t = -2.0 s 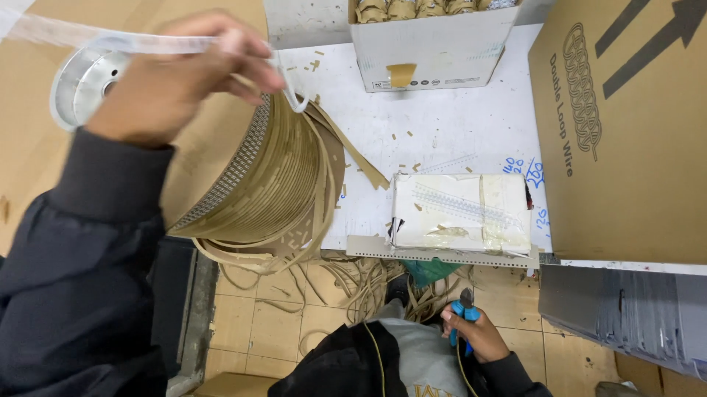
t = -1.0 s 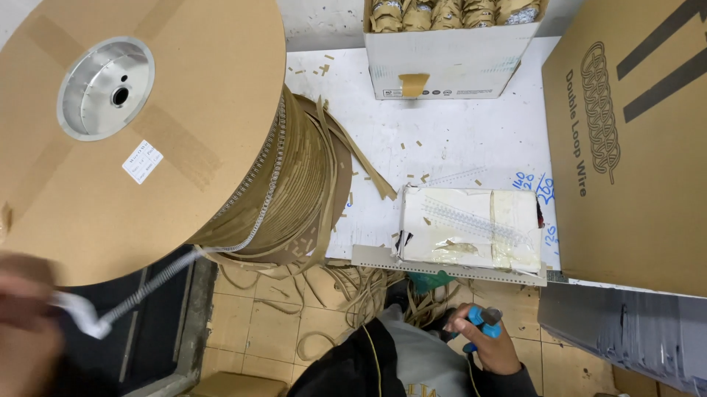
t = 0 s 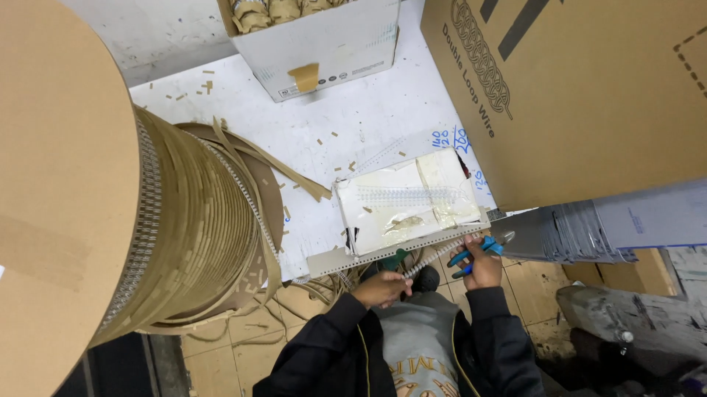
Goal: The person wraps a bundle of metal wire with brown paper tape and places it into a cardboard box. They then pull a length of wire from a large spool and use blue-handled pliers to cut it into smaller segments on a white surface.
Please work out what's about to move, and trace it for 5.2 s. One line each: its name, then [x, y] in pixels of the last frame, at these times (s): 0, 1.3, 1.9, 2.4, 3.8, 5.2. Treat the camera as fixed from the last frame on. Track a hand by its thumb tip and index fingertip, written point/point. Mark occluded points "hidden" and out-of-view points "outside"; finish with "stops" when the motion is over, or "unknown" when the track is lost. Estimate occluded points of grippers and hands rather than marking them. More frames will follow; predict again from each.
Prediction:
long white double-loop wire strand: [425, 262] [411, 248] [411, 248] [413, 250] [370, 272] [367, 273]
short white wire segment: hidden hidden hidden hidden [411, 282] [435, 243]
left hand: [407, 282]/[410, 290] [406, 260]/[399, 274] [402, 255]/[398, 276] [400, 255]/[400, 273] [414, 248]/[415, 252] [412, 247]/[414, 249]
right hand: [466, 235]/[472, 239] [466, 225]/[466, 232] [467, 227]/[469, 231] [470, 226]/[472, 232] [464, 231]/[460, 243] [476, 224]/[476, 231]

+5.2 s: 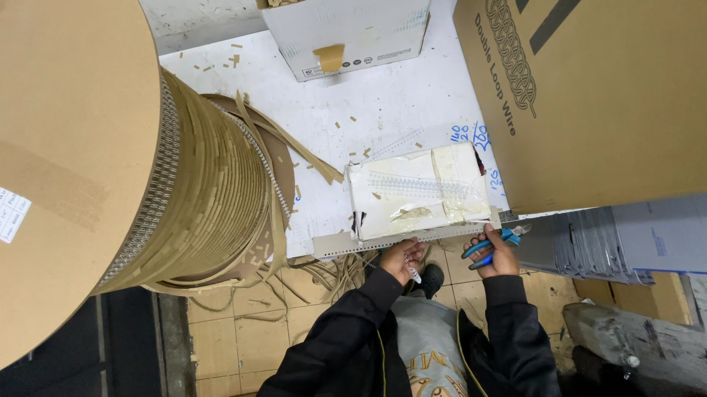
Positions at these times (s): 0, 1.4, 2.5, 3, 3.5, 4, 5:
blue-handled pliers: [497, 243] [442, 265] [493, 243] [423, 260] [438, 266] [487, 244] [477, 223]
long white double-loop wire strand: [370, 260] [362, 263] [417, 242] [402, 267] [368, 254] [375, 260] [361, 248]
short white wire segment: [442, 239] [417, 188] hidden hidden hidden hidden hidden
short white wire segment: hidden hidden hidden hidden [412, 281] [448, 239] [415, 189]
left hand: [417, 240]/[420, 242] [442, 242]/[439, 258] [406, 243]/[407, 256] [409, 246]/[416, 249] [420, 241]/[420, 247] [419, 239]/[418, 245] [371, 203]/[374, 189]
right hand: [486, 223]/[485, 231] [413, 272]/[419, 276] [480, 225]/[485, 230] [419, 268]/[424, 257] [421, 267]/[429, 274] [481, 224]/[479, 233] [462, 220]/[458, 211]

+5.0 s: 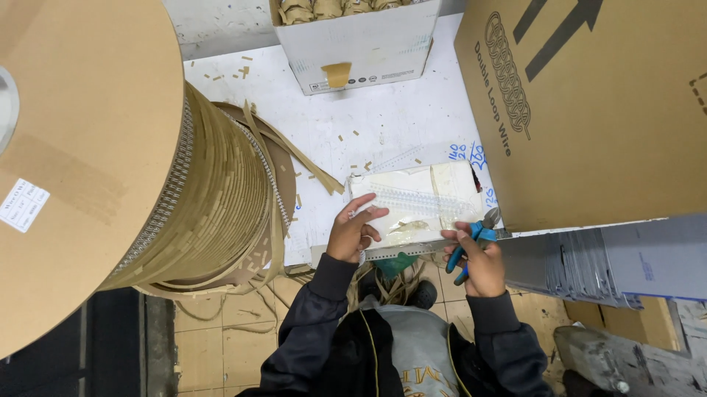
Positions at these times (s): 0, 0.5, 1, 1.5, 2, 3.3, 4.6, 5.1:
blue-handled pliers: [474, 237] [438, 263] [488, 257] [487, 259] [425, 274] [486, 263] [465, 265] [488, 259]
long white double-loop wire strand: [360, 257] [391, 286] [429, 263] [421, 257] [398, 281] [371, 270] [431, 264] [418, 257]
short white wire segment: hidden hidden hidden hidden hidden [446, 254] [415, 198] hidden
left hand: [372, 213]/[376, 200] [426, 234]/[430, 245] [412, 281]/[410, 291] [401, 257]/[401, 271] [405, 261]/[412, 263] [416, 257]/[419, 258] [439, 266]/[434, 280] [405, 262]/[398, 280]
right hand: [459, 234]/[456, 226] [416, 268]/[419, 267] [472, 244]/[474, 248] [472, 244]/[478, 248] [421, 284]/[424, 279] [475, 247]/[473, 251] [448, 257]/[453, 261] [471, 244]/[481, 248]

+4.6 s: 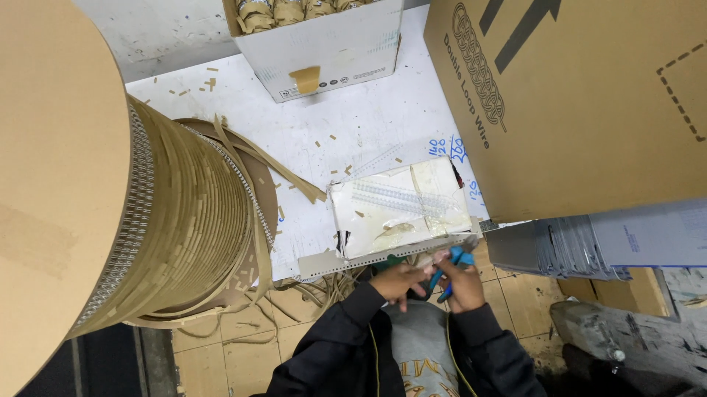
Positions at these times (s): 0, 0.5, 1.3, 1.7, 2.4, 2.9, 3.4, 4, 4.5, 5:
blue-handled pliers: [454, 262] [476, 252] [410, 270] [441, 269] [476, 257] [460, 242] [421, 284] [415, 285] [476, 253] [479, 254]
long white double-loop wire strand: [420, 265] [407, 257] [389, 280] [353, 273] [360, 274] [375, 279] [357, 285] [381, 288] [416, 271] [403, 257]
short white wire segment: hidden hidden hidden [403, 297] [433, 255] [400, 203] [400, 203] hidden hidden hidden
left hand: [428, 267]/[424, 281] [395, 265]/[389, 284] [397, 258]/[402, 265] [407, 254]/[406, 261] [401, 261]/[405, 261] [360, 216]/[353, 201] [410, 244]/[427, 256] [405, 247]/[426, 274] [410, 289]/[404, 290] [390, 261]/[392, 275]
right hand: [436, 256]/[442, 259] [459, 239]/[468, 242] [406, 277]/[408, 276] [425, 266]/[429, 277] [466, 244]/[465, 247] [444, 235]/[446, 220] [398, 290]/[402, 282] [398, 301]/[404, 293] [462, 239]/[465, 242] [469, 237]/[470, 240]

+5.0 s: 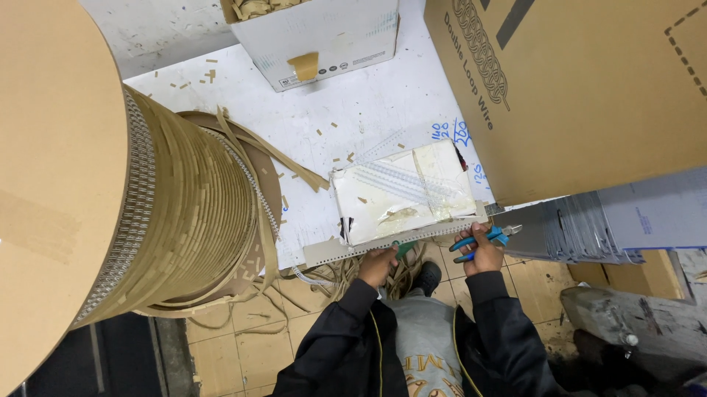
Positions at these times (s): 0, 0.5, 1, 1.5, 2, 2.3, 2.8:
blue-handled pliers: [486, 239] [437, 259] [419, 259] [445, 257] [483, 241] [485, 239] [472, 245]
long white double-loop wire strand: [409, 244] [395, 273] [349, 277] [332, 279] [326, 283] [327, 279] [374, 281]
short white wire segment: hidden hidden hidden [408, 288] [441, 237] [440, 233] [420, 238]
left hand: [396, 248]/[398, 263] [401, 250]/[408, 250] [403, 251]/[410, 252] [414, 244]/[416, 248] [413, 243]/[414, 244] [410, 241]/[413, 241] [377, 236]/[382, 227]
right hand: [476, 223]/[477, 225] [428, 258]/[428, 263] [414, 266]/[417, 255] [428, 253]/[432, 267] [479, 220]/[475, 230] [474, 223]/[474, 231] [449, 241]/[452, 238]

